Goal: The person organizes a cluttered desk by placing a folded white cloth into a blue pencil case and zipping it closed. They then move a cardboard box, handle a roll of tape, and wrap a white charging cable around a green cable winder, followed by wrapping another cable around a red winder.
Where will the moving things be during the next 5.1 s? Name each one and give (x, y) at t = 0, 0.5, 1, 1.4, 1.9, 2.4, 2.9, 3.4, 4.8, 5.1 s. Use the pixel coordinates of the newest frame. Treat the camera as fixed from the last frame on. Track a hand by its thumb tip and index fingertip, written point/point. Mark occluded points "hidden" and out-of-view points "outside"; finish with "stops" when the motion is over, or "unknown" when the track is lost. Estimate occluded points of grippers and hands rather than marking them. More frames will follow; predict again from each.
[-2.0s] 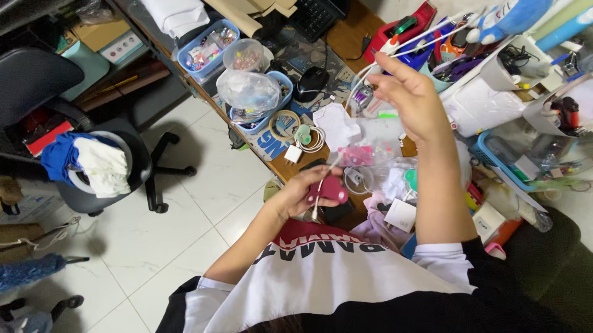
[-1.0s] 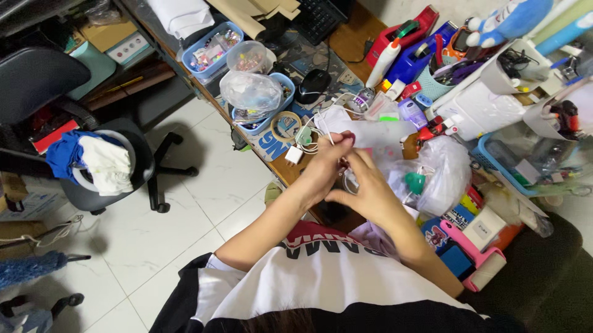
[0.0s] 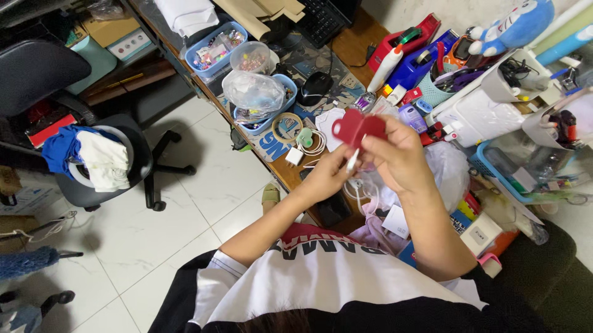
red cable winder: (359, 128) (367, 127) (348, 157) (350, 173) (344, 155) (345, 150) (352, 164) (348, 156) (343, 127) (322, 107)
white charging cable: (353, 165) (335, 199) (320, 202) (310, 186) (342, 145) (314, 184) (334, 144) (310, 187) (334, 182) (332, 168)
left hand: (356, 165)/(357, 152) (342, 165)/(352, 151) (340, 167)/(348, 142) (344, 167)/(345, 156) (337, 147)/(335, 140) (342, 149)/(340, 143) (330, 147)/(329, 139) (336, 153)/(339, 147) (332, 136)/(338, 134) (318, 120)/(324, 117)
right hand: (368, 139)/(364, 121) (361, 131)/(367, 121) (352, 165)/(351, 156) (361, 174)/(350, 175) (359, 142)/(350, 132) (357, 146)/(351, 128) (359, 159)/(348, 139) (364, 150)/(351, 132) (363, 120)/(363, 114) (363, 123)/(364, 111)

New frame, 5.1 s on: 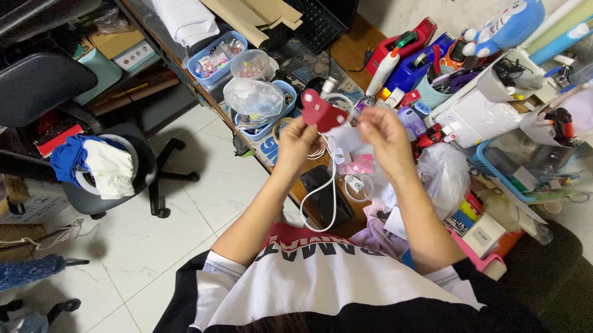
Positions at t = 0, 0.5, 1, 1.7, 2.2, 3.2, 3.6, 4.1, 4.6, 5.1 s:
red cable winder: (322, 112) (303, 102) (299, 107) (302, 107) (295, 110) (290, 108) (312, 122) (336, 148) (343, 139) (346, 135)
white charging cable: (332, 171) (331, 157) (328, 159) (322, 145) (354, 139) (349, 158) (368, 150) (356, 161) stops
left hand: (317, 124)/(323, 122) (307, 115)/(311, 111) (306, 119)/(309, 115) (306, 120)/(310, 116) (302, 122)/(305, 118) (293, 121)/(297, 116) (306, 137)/(313, 133) (327, 161)/(333, 159) (329, 149)/(330, 137) (331, 143)/(335, 132)
right hand: (361, 126)/(362, 114) (338, 157)/(330, 149) (337, 177)/(335, 163) (348, 161)/(346, 157) (369, 138)/(368, 137) (436, 128)/(420, 115) (396, 118)/(427, 69) (362, 120)/(349, 103) (355, 139)/(347, 136) (359, 135)/(351, 132)

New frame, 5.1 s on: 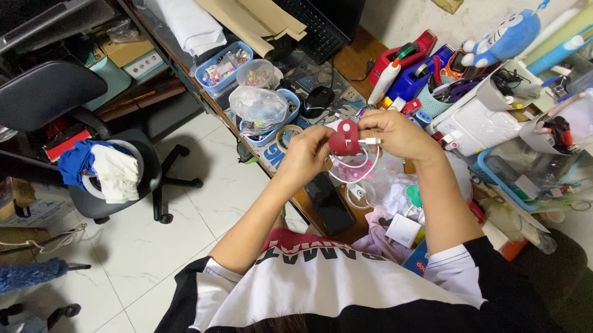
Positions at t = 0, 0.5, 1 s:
red cable winder: (345, 138) (339, 128) (329, 125)
white charging cable: (353, 165) (351, 159) (352, 148)
left hand: (330, 146)/(334, 135) (328, 139)/(329, 132) (323, 136)/(321, 131)
right hand: (358, 138)/(350, 135) (362, 129)/(360, 110) (366, 147)/(364, 130)

